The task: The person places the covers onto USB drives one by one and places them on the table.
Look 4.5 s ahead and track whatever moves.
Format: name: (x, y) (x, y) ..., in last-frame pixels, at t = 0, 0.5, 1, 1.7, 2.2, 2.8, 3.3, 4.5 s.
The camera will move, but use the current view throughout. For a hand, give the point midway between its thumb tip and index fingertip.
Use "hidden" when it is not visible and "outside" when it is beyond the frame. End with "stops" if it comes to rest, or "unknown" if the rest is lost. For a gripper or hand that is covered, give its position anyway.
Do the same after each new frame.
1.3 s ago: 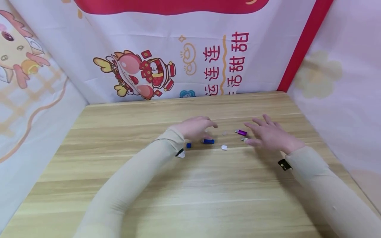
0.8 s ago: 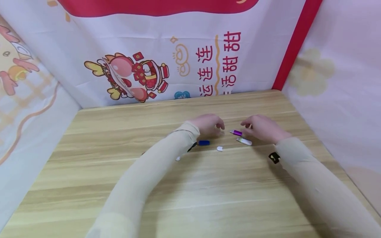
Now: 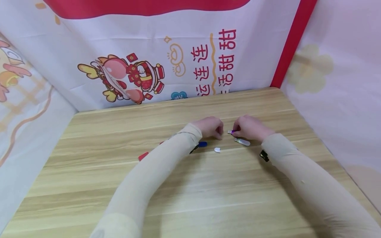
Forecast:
purple USB drive: (233, 132) (235, 129) (232, 127) (206, 141) (195, 150) (192, 157) (190, 161) (190, 162)
clear USB cap: hidden hidden hidden hidden (182, 150) (180, 157) (182, 161) (182, 162)
left hand: (219, 136) (220, 134) (210, 129) (185, 145) (181, 151) (182, 159) (182, 162) (182, 165)
right hand: (230, 135) (232, 134) (229, 130) (204, 144) (193, 154) (189, 159) (189, 164) (187, 166)

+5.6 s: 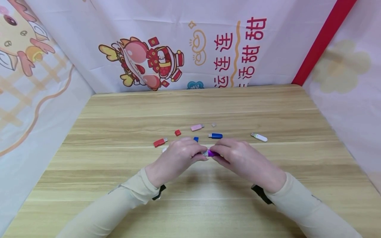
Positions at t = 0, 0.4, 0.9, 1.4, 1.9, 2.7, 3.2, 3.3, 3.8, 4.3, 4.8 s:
purple USB drive: (212, 153) (212, 154) (213, 137) (210, 109) (207, 104) (203, 111) stops
clear USB cap: (205, 153) (206, 154) (208, 137) (206, 110) (204, 104) hidden hidden hidden (199, 113) stops
left hand: (205, 156) (206, 156) (209, 137) (205, 112) (202, 106) (199, 112) (199, 113) (198, 112) (195, 110) (193, 118) (195, 126)
right hand: (208, 156) (209, 156) (209, 139) (206, 112) (205, 107) (201, 112) (201, 112) (202, 111) (209, 108) (213, 115) (214, 123)

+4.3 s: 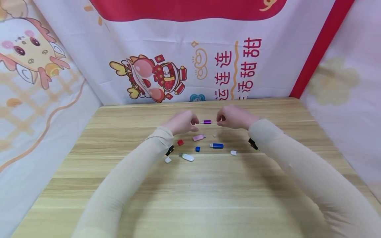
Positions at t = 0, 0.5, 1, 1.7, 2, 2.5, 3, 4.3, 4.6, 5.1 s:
pink USB drive: (198, 138) (198, 138) (200, 137) (200, 138) (200, 138) (200, 135) (201, 139) (211, 164) stops
clear USB cap: (214, 136) (214, 136) (214, 136) (214, 135) (214, 135) (214, 135) (221, 141) (221, 164) stops
left hand: (196, 127) (197, 134) (198, 137) (198, 138) (197, 139) (196, 138) (200, 142) (208, 167) stops
right hand: (215, 125) (216, 132) (212, 135) (211, 136) (212, 137) (212, 137) (216, 146) (218, 166) stops

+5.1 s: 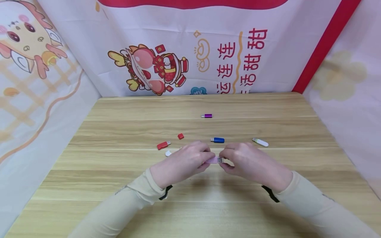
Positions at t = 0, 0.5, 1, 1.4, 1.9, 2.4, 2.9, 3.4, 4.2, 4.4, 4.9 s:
pink USB drive: (213, 160) (214, 160) (213, 154) (212, 152) (211, 150) (211, 150) (209, 146) (206, 129) (207, 111) (208, 113) (208, 116)
clear USB cap: (220, 160) (221, 160) (220, 154) (219, 152) (218, 151) (218, 150) (215, 146) (213, 128) (213, 110) (213, 112) (212, 116)
left hand: (210, 163) (211, 162) (210, 155) (210, 154) (206, 152) (205, 153) (203, 149) (202, 133) (203, 113) (203, 114) (203, 118)
right hand: (218, 162) (218, 161) (215, 156) (213, 153) (214, 153) (214, 153) (210, 149) (208, 132) (209, 114) (209, 115) (209, 118)

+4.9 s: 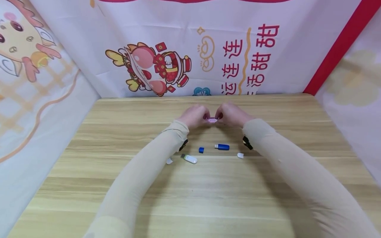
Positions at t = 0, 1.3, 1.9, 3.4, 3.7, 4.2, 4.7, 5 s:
left hand: (207, 122) (206, 124) (203, 125) (199, 175) (203, 178) (218, 171) (237, 158) (239, 154)
right hand: (213, 122) (214, 125) (217, 125) (236, 162) (243, 162) (259, 160) (269, 154) (271, 151)

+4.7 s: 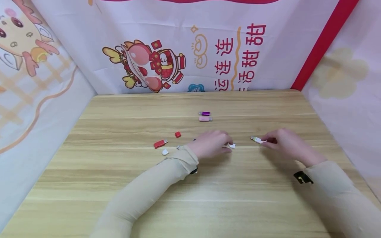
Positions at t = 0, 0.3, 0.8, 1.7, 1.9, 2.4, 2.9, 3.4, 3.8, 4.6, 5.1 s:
white USB drive: (258, 140) (258, 140) (258, 140) (258, 141) (256, 141) (247, 147) (235, 155) (230, 162) (222, 163) (215, 164) (215, 165)
white USB cap: (232, 146) (233, 145) (234, 145) (234, 144) (234, 144) (217, 147) (205, 153) (200, 160) (200, 162) (202, 164) (202, 165)
left hand: (229, 148) (231, 145) (231, 147) (232, 147) (230, 146) (217, 150) (205, 156) (200, 162) (199, 164) (200, 166) (201, 167)
right hand: (258, 144) (260, 141) (255, 142) (255, 144) (253, 145) (243, 150) (231, 157) (225, 164) (219, 165) (212, 167) (212, 167)

